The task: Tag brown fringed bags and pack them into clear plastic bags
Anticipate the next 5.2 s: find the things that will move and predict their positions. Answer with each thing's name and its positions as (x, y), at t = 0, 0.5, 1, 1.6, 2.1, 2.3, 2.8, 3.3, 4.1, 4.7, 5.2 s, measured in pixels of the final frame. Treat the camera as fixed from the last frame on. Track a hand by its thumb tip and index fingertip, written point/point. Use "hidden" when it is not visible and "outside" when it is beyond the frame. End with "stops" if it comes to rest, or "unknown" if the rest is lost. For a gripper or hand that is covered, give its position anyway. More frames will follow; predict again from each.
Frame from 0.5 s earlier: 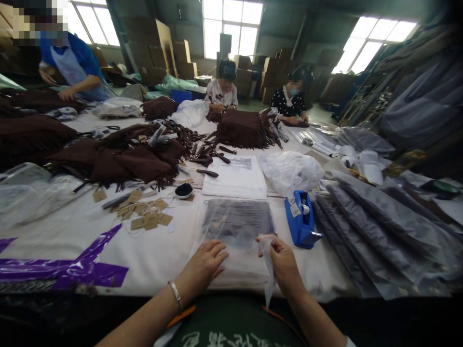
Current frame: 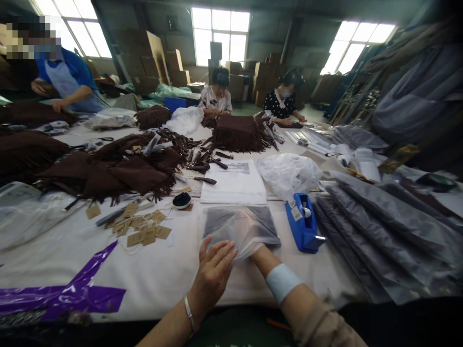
clear plastic bag with a dark bag inside: (239, 234) (242, 245) (242, 240) (243, 240) (240, 240) (238, 246) (240, 237) (244, 239) (243, 243) (239, 245) (239, 241)
small translucent white sheet: (257, 252) (245, 236) (247, 235) (247, 235) (247, 235) hidden hidden hidden hidden hidden hidden
piece of clear tape: hidden hidden hidden hidden hidden hidden hidden hidden (325, 238) (326, 247) (248, 225)
left hand: (229, 263)/(240, 253) (213, 280)/(228, 265) (194, 288)/(222, 270) (201, 294)/(213, 274) (198, 247)/(198, 246) (196, 245)/(195, 245) (238, 243)/(235, 246) (241, 242)/(236, 243) (243, 243)/(237, 244) (237, 242)/(235, 243) (236, 243)/(234, 244)

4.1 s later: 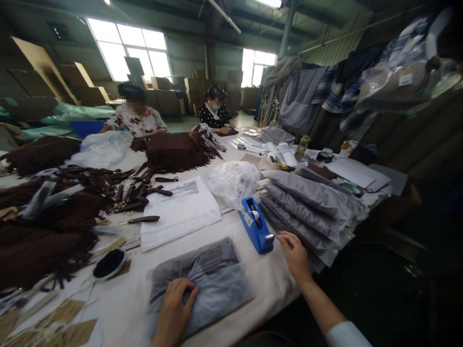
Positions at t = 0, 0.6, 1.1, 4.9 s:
piece of clear tape: (272, 236) (275, 245) (202, 260) hidden
left hand: (199, 288)/(194, 290) (193, 288)/(192, 291) (193, 290)/(191, 293) (57, 324)/(68, 318)
right hand: (278, 234)/(274, 233) (274, 251)/(280, 234) (215, 277)/(197, 258) unknown

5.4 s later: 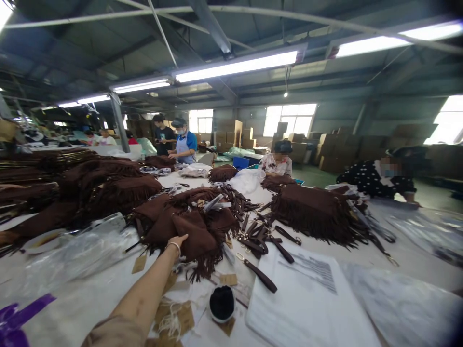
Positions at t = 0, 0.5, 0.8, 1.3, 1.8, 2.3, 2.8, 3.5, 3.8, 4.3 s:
brown fringed bag: (197, 236) (268, 284) outside outside outside outside stops
left hand: (188, 228)/(188, 231) (232, 336)/(244, 309) unknown

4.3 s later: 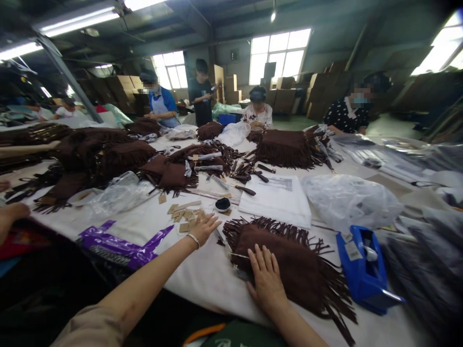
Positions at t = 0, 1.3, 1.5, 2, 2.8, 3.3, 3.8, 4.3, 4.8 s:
brown fringed bag: (282, 265) (282, 265) (282, 265) (272, 260) (275, 260) (275, 260) (275, 260) (278, 253) (269, 250)
left hand: (211, 228)/(220, 226) (265, 262)/(267, 254) (233, 267)/(240, 277) (237, 236)/(247, 239) (251, 256)/(253, 241) (263, 283)/(279, 263) (257, 265)/(282, 261) (256, 271)/(285, 265) (264, 273)/(279, 272)
right hand: (253, 279)/(249, 251) (252, 262)/(248, 248) (260, 267)/(250, 249) (267, 274)/(249, 255) (265, 279)/(260, 257) (317, 296)/(316, 275) (338, 299)/(301, 299) (349, 258)/(313, 244) (276, 262)/(282, 240)

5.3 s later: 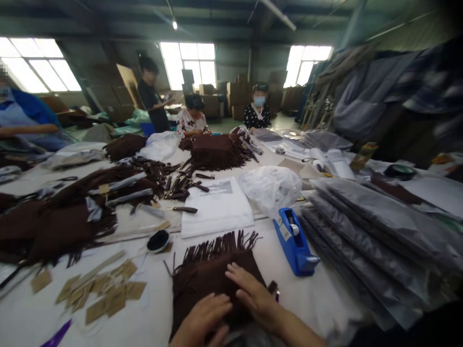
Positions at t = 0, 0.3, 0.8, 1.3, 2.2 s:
right hand: (240, 292)/(231, 273) (267, 246)/(260, 258) (232, 234)/(226, 248) (226, 230)/(220, 247) (210, 303)/(199, 285)

